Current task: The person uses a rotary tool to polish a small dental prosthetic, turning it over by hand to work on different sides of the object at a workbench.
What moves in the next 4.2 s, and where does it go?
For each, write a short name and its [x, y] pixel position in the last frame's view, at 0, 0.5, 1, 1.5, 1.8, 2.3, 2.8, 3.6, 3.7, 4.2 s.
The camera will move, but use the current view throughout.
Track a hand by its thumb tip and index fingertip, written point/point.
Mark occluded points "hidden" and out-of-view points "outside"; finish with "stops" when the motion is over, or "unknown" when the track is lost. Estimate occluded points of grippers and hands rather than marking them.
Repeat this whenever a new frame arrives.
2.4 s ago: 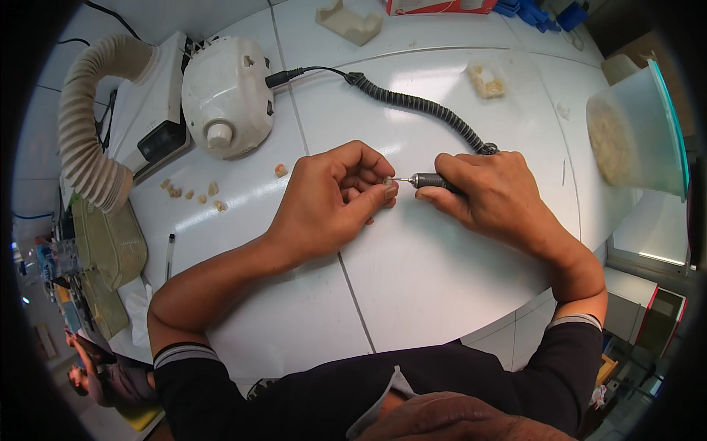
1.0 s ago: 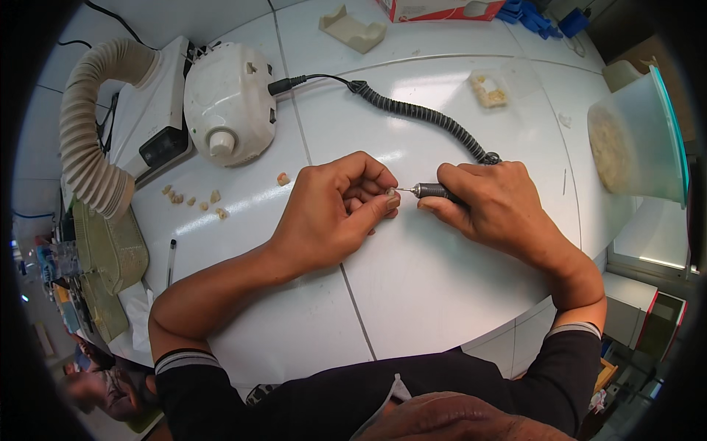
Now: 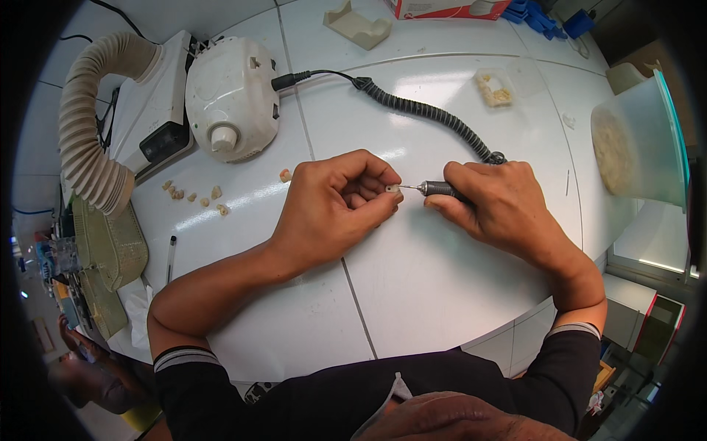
dark rotary tool handpiece: [445, 190] [446, 191] [446, 189] [444, 192] [444, 190] [457, 174] [453, 172] [449, 188] stops
right hand: [428, 204]/[466, 194] [427, 204]/[466, 194] [427, 205]/[466, 194] [427, 205]/[465, 195] [427, 205]/[466, 195] [437, 185]/[468, 185] [434, 182]/[463, 181] [428, 201]/[465, 191] stops

